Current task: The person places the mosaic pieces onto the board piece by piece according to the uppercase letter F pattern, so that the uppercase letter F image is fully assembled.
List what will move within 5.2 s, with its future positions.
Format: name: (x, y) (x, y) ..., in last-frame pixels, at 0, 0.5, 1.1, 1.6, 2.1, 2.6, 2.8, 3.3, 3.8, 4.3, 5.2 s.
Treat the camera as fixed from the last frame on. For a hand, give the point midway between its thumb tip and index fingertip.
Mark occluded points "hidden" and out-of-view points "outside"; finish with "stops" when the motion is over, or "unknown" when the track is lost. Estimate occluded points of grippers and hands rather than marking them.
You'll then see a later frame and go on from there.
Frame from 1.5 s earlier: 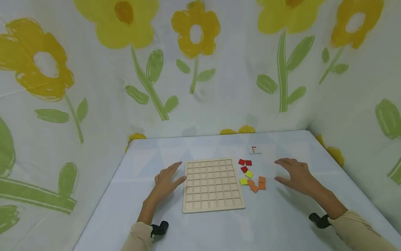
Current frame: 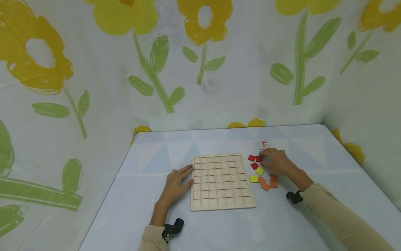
red square tile: (259, 158) (262, 158) (252, 155) (237, 155) (227, 156) (220, 157) (217, 158) (213, 161) (211, 164) stops
right hand: (260, 161) (262, 160) (252, 157) (238, 157) (228, 159) (220, 160) (218, 160) (212, 163) (211, 166) (210, 167) (226, 162)

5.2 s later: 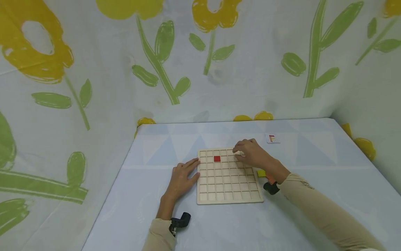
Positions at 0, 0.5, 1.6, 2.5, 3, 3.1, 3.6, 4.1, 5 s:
red square tile: (259, 152) (259, 152) (259, 151) (254, 150) (246, 151) (244, 151) (238, 153) (233, 155) (226, 157)
right hand: (233, 157) (250, 153) (258, 153) (253, 153) (246, 154) (244, 154) (238, 157) (232, 158) (225, 160)

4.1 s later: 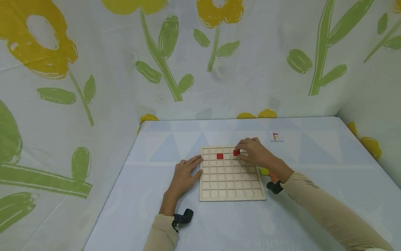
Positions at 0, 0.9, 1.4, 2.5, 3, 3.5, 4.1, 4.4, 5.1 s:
red square tile: (236, 153) (230, 155) stops
right hand: (235, 156) (228, 158) (227, 158) (243, 153) (257, 155) (262, 159) (264, 159) (264, 159) (259, 155)

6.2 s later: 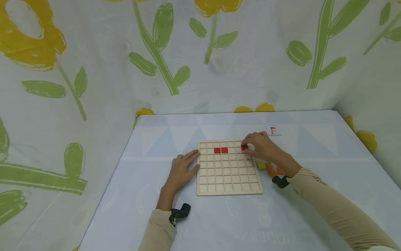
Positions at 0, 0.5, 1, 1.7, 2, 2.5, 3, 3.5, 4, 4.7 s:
red square tile: (244, 146) (238, 147) (235, 147) (233, 149) stops
right hand: (242, 150) (236, 150) (233, 150) (231, 151) (230, 151) (230, 152) (235, 151) (247, 151) (259, 154) (274, 160)

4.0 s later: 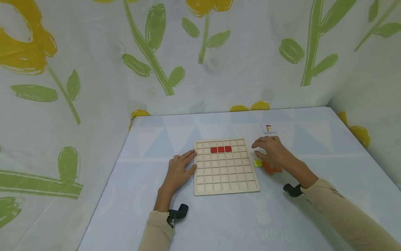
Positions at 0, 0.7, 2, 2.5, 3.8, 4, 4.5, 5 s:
orange square tile: hidden hidden (278, 160) (277, 158) (253, 155) (250, 154) (241, 154) (232, 155)
right hand: (254, 152) (269, 158) (277, 162) (276, 161) (252, 158) (249, 157) (240, 157) (231, 158)

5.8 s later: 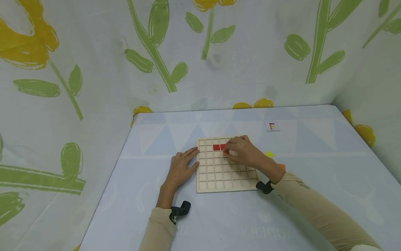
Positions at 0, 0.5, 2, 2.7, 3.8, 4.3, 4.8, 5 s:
orange square tile: (226, 153) (220, 154) stops
right hand: (224, 155) (217, 155) (227, 155) (250, 160) (270, 168) (277, 168) (280, 169) (281, 169)

